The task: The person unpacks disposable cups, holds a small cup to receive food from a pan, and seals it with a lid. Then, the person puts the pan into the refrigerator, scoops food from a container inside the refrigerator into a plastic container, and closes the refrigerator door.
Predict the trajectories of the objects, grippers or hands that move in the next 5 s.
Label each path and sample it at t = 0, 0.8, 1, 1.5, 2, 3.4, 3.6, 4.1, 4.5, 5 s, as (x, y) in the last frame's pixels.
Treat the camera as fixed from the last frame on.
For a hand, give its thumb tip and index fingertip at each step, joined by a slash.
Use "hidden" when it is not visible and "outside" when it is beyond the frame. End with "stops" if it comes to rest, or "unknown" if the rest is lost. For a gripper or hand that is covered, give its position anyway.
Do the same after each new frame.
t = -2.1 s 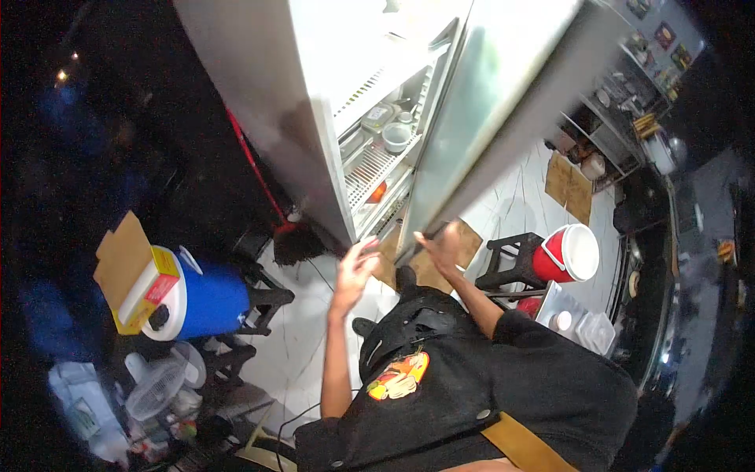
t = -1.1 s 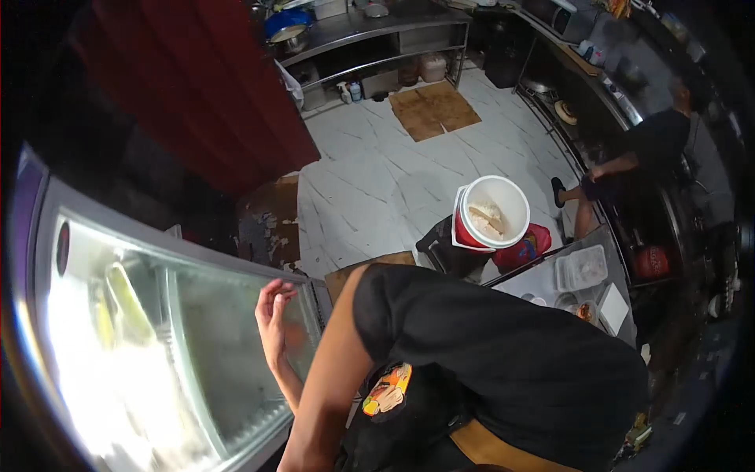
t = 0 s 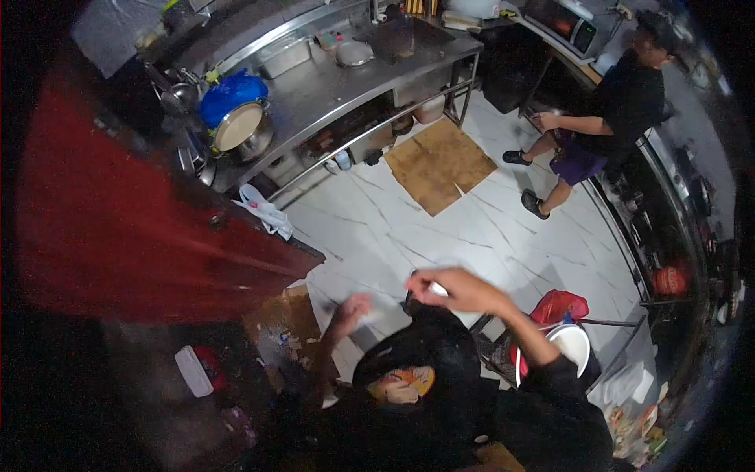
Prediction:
left hand: (365, 306)/(368, 300) (363, 91)/(367, 93) (356, 70)/(358, 70) (381, 51)/(388, 54) (381, 27)/(384, 28) (399, 98)/(397, 102) (404, 118)/(396, 125) (484, 343)/(488, 336) (508, 414)/(510, 408) (583, 447)/(581, 445)
right hand: (419, 299)/(411, 289) (340, 18)/(325, 21) (365, 11)/(356, 14) (381, 18)/(377, 22) (383, 22)/(380, 25) (405, 98)/(407, 102) (346, 105)/(341, 107) (361, 345)/(358, 358) (405, 423)/(405, 421) outside

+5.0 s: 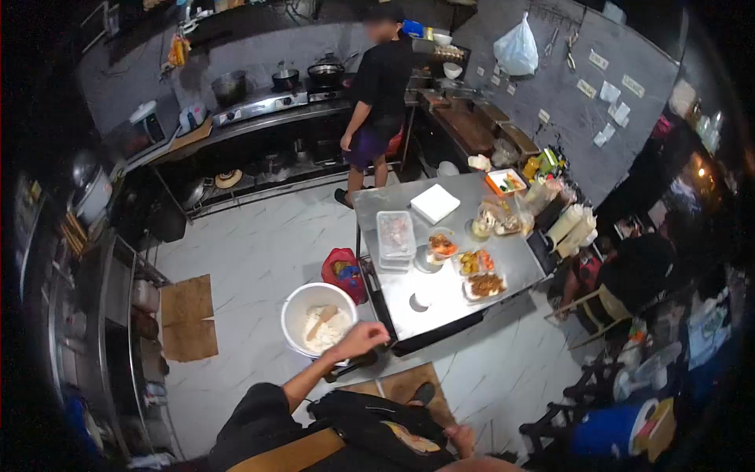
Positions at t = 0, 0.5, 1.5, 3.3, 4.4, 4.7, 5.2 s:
right hand: (462, 409)/(460, 407) (696, 323)/(704, 308) (658, 325)/(672, 311) (440, 395)/(435, 396) unknown

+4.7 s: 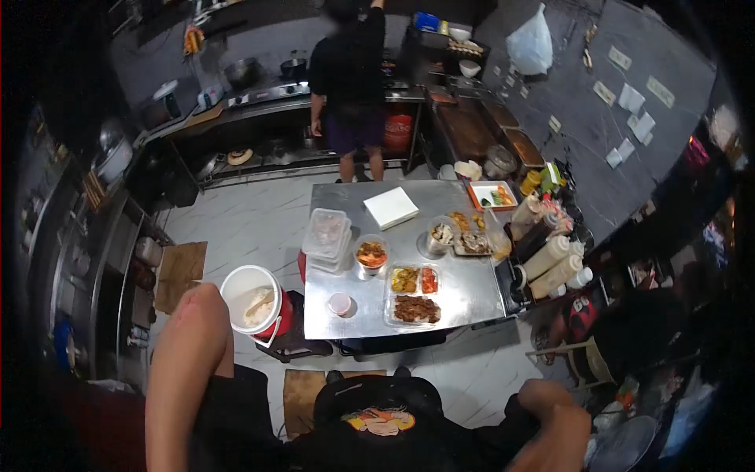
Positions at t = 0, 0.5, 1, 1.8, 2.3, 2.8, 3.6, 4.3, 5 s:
clear rectangular plastic container: hidden outside outside outside outside (450, 168) (476, 277) (458, 335) hidden

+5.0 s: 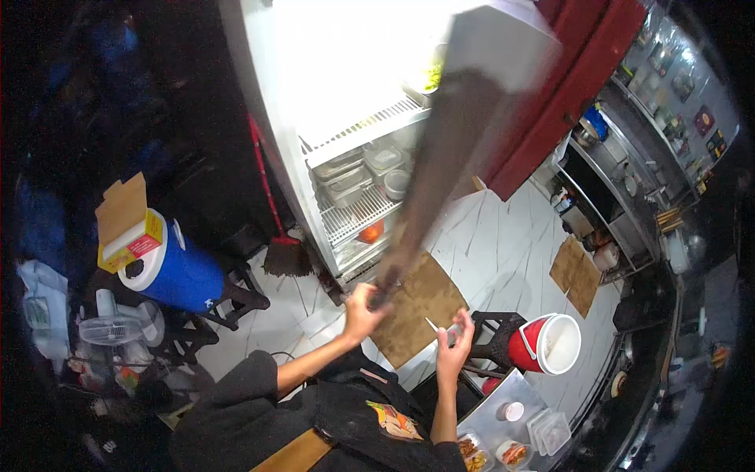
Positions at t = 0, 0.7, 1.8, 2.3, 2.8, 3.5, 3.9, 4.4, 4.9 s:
glass refrigerator door: (448, 147) (555, 218) (554, 222) (559, 161) (496, 146) stops
clear rectangular plastic container: hidden hidden (466, 424) (391, 241) (376, 231) (430, 281) (423, 264) (433, 251) (433, 263)
rectangular steel pan lid: (383, 156) (383, 156) (383, 156) (383, 156) (381, 154) (379, 153) (369, 134) (375, 134) (383, 149)
left hand: (389, 305)/(377, 294) (428, 346)/(431, 343) (464, 345)/(462, 343) (384, 242)/(380, 242) (364, 232)/(361, 237) (425, 293)/(420, 297) (418, 275)/(414, 278) (427, 262)/(425, 263) (429, 272)/(425, 273)
right hand: (443, 330)/(464, 314) (559, 280)/(576, 277) (465, 438)/(463, 437) (531, 286)/(538, 285) (473, 227)/(473, 223) (393, 158)/(390, 157) (387, 126)/(386, 124) (393, 132)/(389, 131) (400, 159)/(397, 158)

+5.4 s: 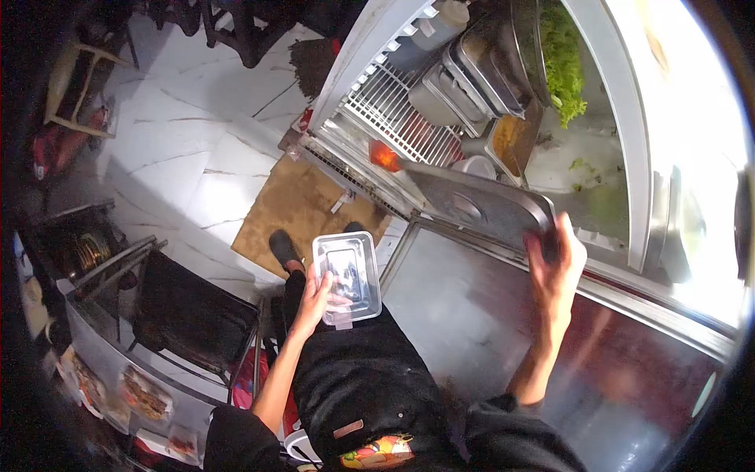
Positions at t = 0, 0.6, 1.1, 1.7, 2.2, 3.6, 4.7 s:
clear rectangular plastic container: (347, 277) (370, 265) (383, 260) (395, 270) (379, 278) (396, 271) (407, 262)
rectangular steel pan lid: (474, 206) (432, 88) stops
long-handled metal ladle: hidden hidden (518, 160) (528, 141) (528, 170) (534, 147) (519, 145)
left hand: (327, 274)/(324, 260) (352, 259)/(348, 250) (365, 253)/(363, 245) (378, 261)/(376, 250) (360, 270)/(358, 257) (379, 261)/(376, 252) (394, 252)/(391, 241)
right hand: (529, 232)/(543, 222) (500, 67)/(513, 47) (520, 173)/(518, 173) (536, 164)/(536, 167) (551, 207)/(551, 198) (548, 172)/(548, 170) (532, 158)/(523, 151)

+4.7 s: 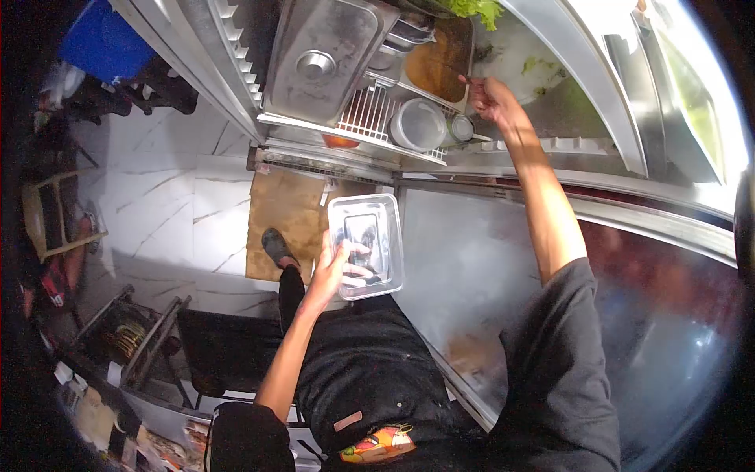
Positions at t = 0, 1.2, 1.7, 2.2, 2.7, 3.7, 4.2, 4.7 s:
clear rectangular plastic container: (366, 245) (437, 105) (448, 81) (456, 91) (451, 94) (463, 92) (453, 93) (443, 104)
long-handled metal ladle: (452, 70) (479, 82) (496, 93) (479, 125) (468, 137) (502, 134) (474, 137) (492, 129)
left hand: (345, 242)/(344, 230) (440, 97)/(400, 86) (446, 67)/(413, 61) (441, 76)/(424, 65) (438, 85)/(428, 75) (441, 78)/(444, 69) (430, 81)/(436, 70) (416, 92)/(420, 83)
right hand: (473, 78)/(459, 75) (511, 131)/(500, 117) (528, 158)/(514, 146) (486, 215)/(486, 200) (464, 223)/(459, 223) (469, 221)/(466, 217) (461, 223)/(452, 221) (485, 218)/(472, 218)

